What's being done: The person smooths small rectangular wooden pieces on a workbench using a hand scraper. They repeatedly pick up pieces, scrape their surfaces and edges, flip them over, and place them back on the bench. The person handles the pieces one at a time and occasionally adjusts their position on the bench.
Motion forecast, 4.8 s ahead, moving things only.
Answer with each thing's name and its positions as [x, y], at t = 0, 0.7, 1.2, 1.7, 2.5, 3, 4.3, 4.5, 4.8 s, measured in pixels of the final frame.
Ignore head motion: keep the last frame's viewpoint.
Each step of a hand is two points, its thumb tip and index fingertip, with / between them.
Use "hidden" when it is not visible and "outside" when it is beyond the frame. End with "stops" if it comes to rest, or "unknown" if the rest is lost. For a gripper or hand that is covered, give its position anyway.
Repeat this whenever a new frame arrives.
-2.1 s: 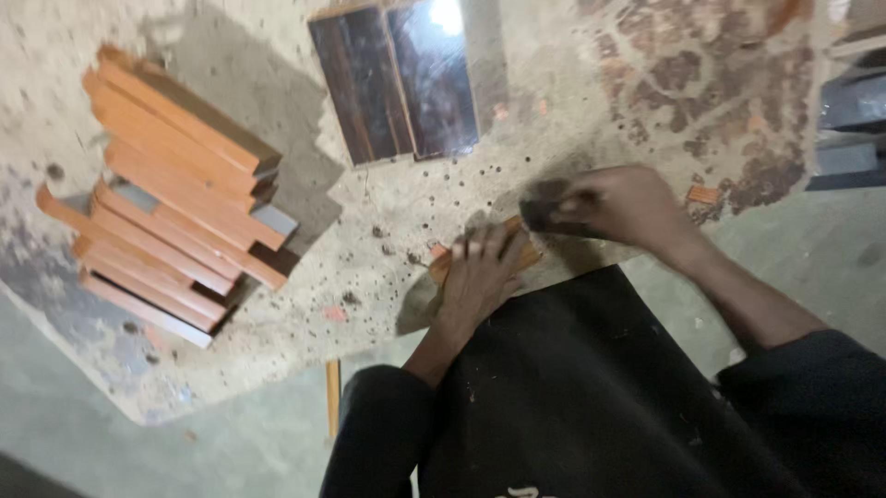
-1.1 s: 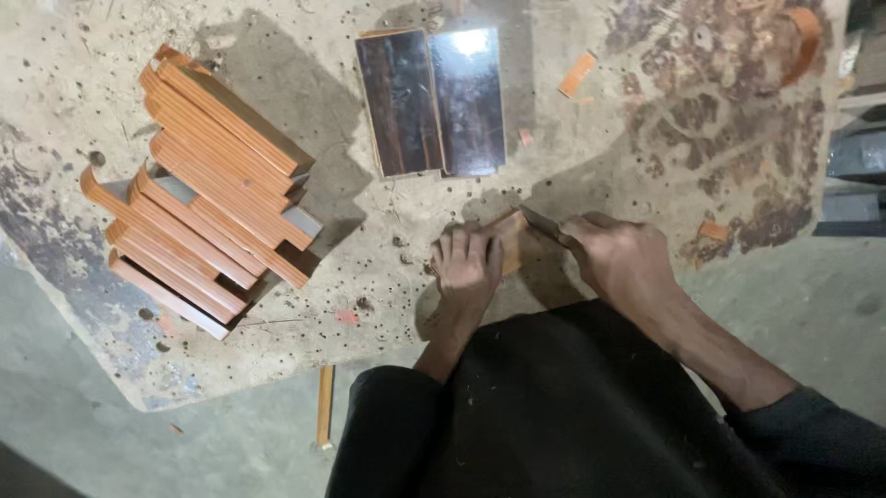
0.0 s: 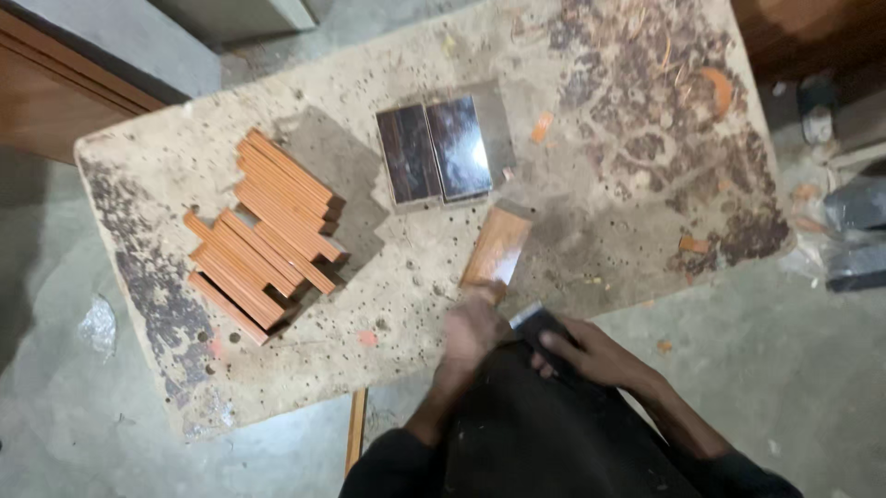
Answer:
slotted metal scraper blade: [554, 343] [656, 183] [612, 172] [657, 255] [607, 262] [611, 217] [576, 269] [583, 246] [566, 231]
light brown wooden piece: [497, 250] [543, 221] [547, 211] [544, 235] [543, 252] [542, 274] [507, 266] [514, 260] [497, 270]
left hand: [490, 291]/[498, 292] [553, 281]/[542, 231] [558, 264]/[541, 215] [533, 204]/[543, 190] [542, 221]/[550, 209] [542, 227]/[535, 208] [519, 238]/[519, 230] [517, 248]/[514, 239] [502, 249]/[496, 238]
right hand: [548, 340]/[534, 333] [614, 222]/[622, 221] [577, 208]/[585, 209] [696, 302]/[701, 299] [557, 249]/[580, 233] [553, 238]/[544, 205] [524, 252]/[534, 226] [525, 255]/[526, 224] [527, 253]/[521, 242]

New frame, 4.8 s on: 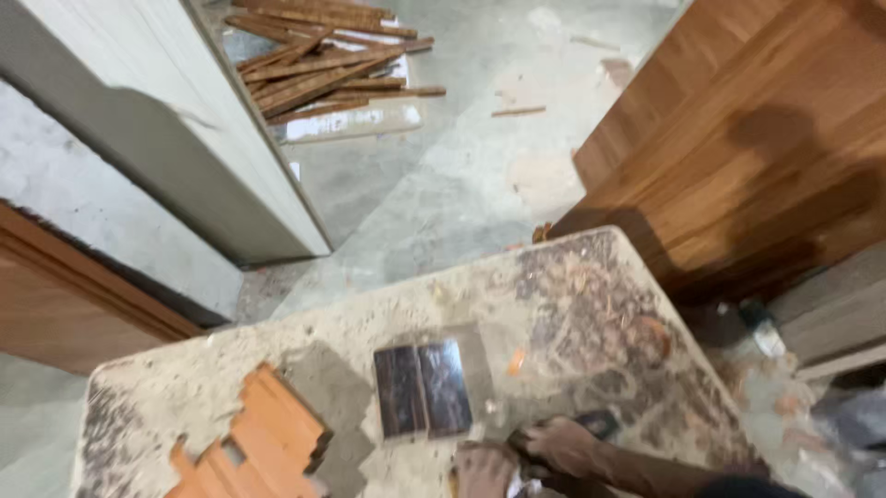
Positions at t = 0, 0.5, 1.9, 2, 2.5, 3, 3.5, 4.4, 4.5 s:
slotted metal scraper blade: [568, 434] outside [664, 481] [658, 414] [561, 357] [618, 444] outside [603, 406] [611, 418]
light brown wooden piece: [501, 481] [546, 468] [524, 444] [525, 441] [520, 433] [527, 432] [545, 488] [555, 483] [559, 483]
left hand: [505, 456]/[498, 442] [534, 424]/[536, 410] outside/[543, 481] outside/[523, 454] [555, 496]/[521, 441] [552, 471]/[545, 428] [546, 447]/[538, 421] [550, 438]/[546, 415] [547, 438]/[542, 421]
right hand: [531, 459]/[524, 445] [562, 497]/[578, 469] [667, 472]/[663, 462] [675, 445]/[669, 437] [546, 404]/[552, 390] outside/[654, 482] outside/[609, 479] [561, 460]/[555, 421] [563, 458]/[558, 422]

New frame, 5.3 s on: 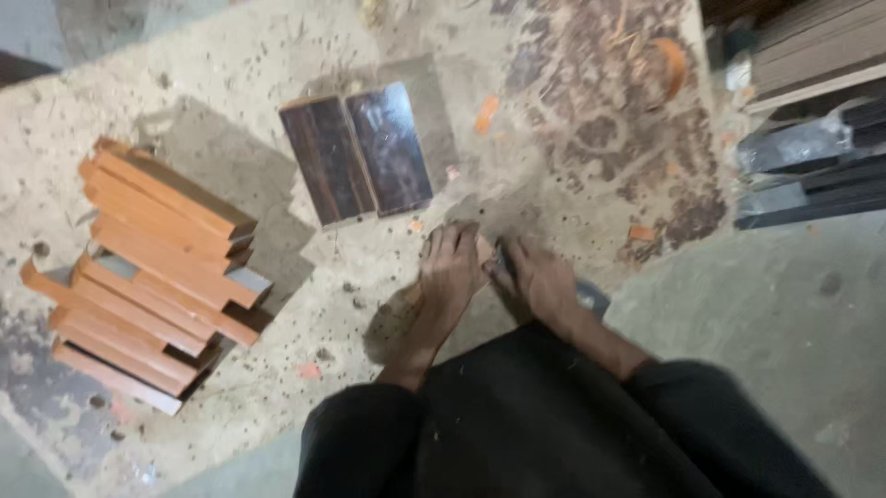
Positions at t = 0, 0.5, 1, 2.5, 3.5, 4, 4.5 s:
slotted metal scraper blade: [551, 279] [550, 250] [569, 292] [581, 296] [552, 283] [535, 310] [503, 293]
light brown wooden piece: [464, 266] [450, 269] [460, 295] [446, 264] [354, 182] stops
dark brown wooden piece: [118, 379] [118, 379] [118, 379] [118, 379] [135, 380] [417, 337] [441, 308]
left hand: [473, 245]/[474, 228] [490, 269]/[480, 239] [438, 282]/[416, 262] [483, 277]/[463, 246] [103, 373]/[131, 373] [450, 348]/[452, 329] [451, 297]/[444, 288]
right hand: [491, 272]/[505, 245] [492, 259]/[489, 222] [503, 305]/[504, 267] [558, 284]/[566, 276] [533, 279]/[538, 252] [558, 334]/[541, 304] [522, 307]/[515, 294]

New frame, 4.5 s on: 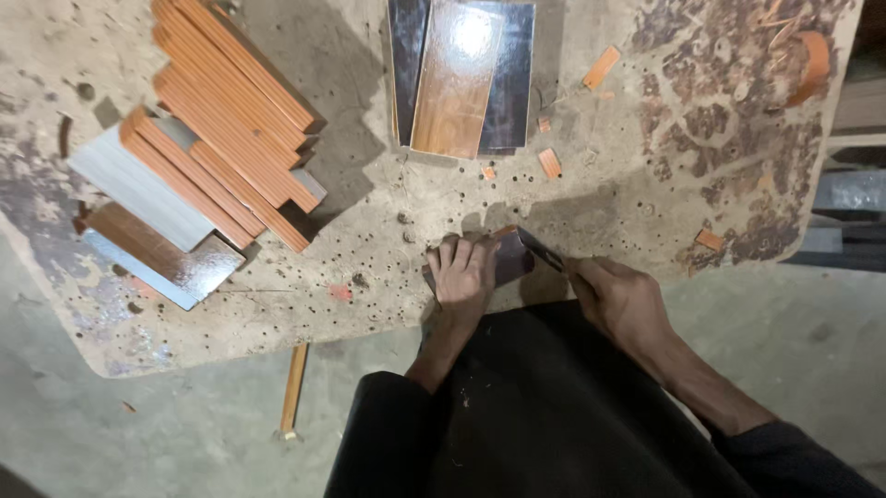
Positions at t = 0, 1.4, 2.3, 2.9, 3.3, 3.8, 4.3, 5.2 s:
slotted metal scraper blade: [556, 260] [575, 254] [683, 339] [756, 385] [821, 359] [764, 234] [626, 72] [715, 291]
dark brown wooden piece: [487, 263] [506, 257] [493, 274] [493, 274] [493, 274] [553, 205] [556, 186] [551, 194]
left hand: [493, 252]/[487, 242] [512, 242]/[504, 239] [529, 223]/[516, 178] [637, 139]/[624, 94] [746, 261]/[756, 214] [551, 234]/[546, 201] [566, 233]/[531, 192] [624, 249]/[617, 208]
right hand: [574, 279]/[569, 263] [593, 269]/[593, 264] [704, 338]/[684, 330] [777, 382]/[778, 374] [849, 369]/[847, 363] [726, 270]/[709, 263] [589, 139]/[597, 131] [700, 271]/[705, 258]

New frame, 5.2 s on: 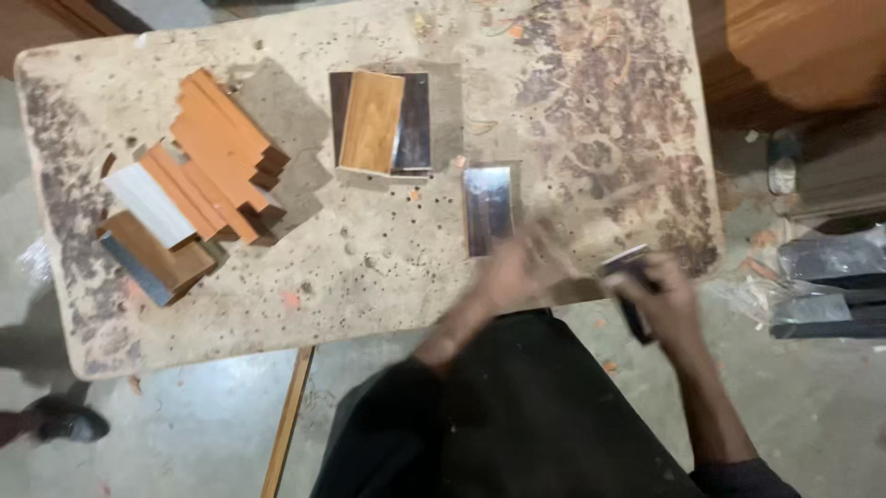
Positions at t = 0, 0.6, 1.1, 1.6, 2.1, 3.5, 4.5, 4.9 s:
slotted metal scraper blade: [631, 293] [584, 281] [564, 239] [578, 207] [568, 218] [562, 179] [564, 171] [563, 243]
dark brown wooden piece: [489, 210] [519, 227] [506, 242] [509, 248] [477, 218] [470, 229] [505, 230] [506, 232]
left hand: [550, 255]/[545, 224] [497, 192]/[496, 180] [494, 215]/[497, 195] [488, 210]/[469, 196] [491, 205]/[491, 185] [506, 232]/[504, 211] [486, 192]/[492, 178] [489, 199]/[495, 182]
right hand: [615, 274]/[621, 266] [554, 291]/[575, 248] [510, 232]/[522, 202] [535, 217]/[513, 198] [509, 221]/[517, 190] [533, 218]/[500, 199] [500, 186]/[515, 152] [508, 232]/[522, 200]

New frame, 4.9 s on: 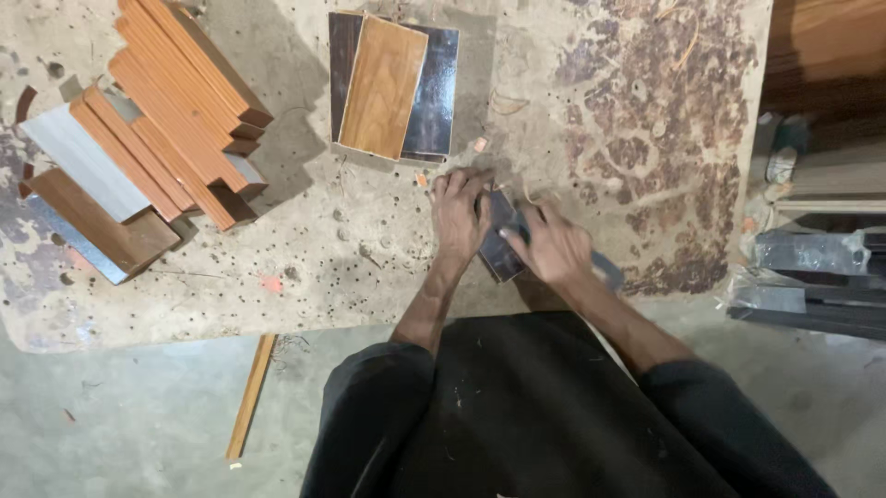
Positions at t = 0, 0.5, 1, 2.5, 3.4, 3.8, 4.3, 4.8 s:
slotted metal scraper blade: [556, 246] [568, 252] [534, 240] [542, 204] [545, 228] [573, 200] [578, 296] [630, 260]
dark brown wooden piece: [501, 237] [496, 224] [494, 233] [529, 200] [528, 219] [520, 213] [543, 221] [525, 209]
left hand: [482, 195]/[490, 176] [468, 195]/[473, 173] [450, 213]/[446, 190] [548, 273]/[552, 242] [554, 266]/[557, 233] [527, 228]/[521, 209] [517, 178]/[486, 129] [506, 254]/[525, 226]
right hand: [500, 231]/[516, 196] [539, 252]/[574, 209] [484, 235]/[494, 209] [538, 208]/[544, 174] [540, 188]/[546, 152] [560, 224]/[599, 170] [554, 314]/[574, 275] [624, 272]/[624, 261]

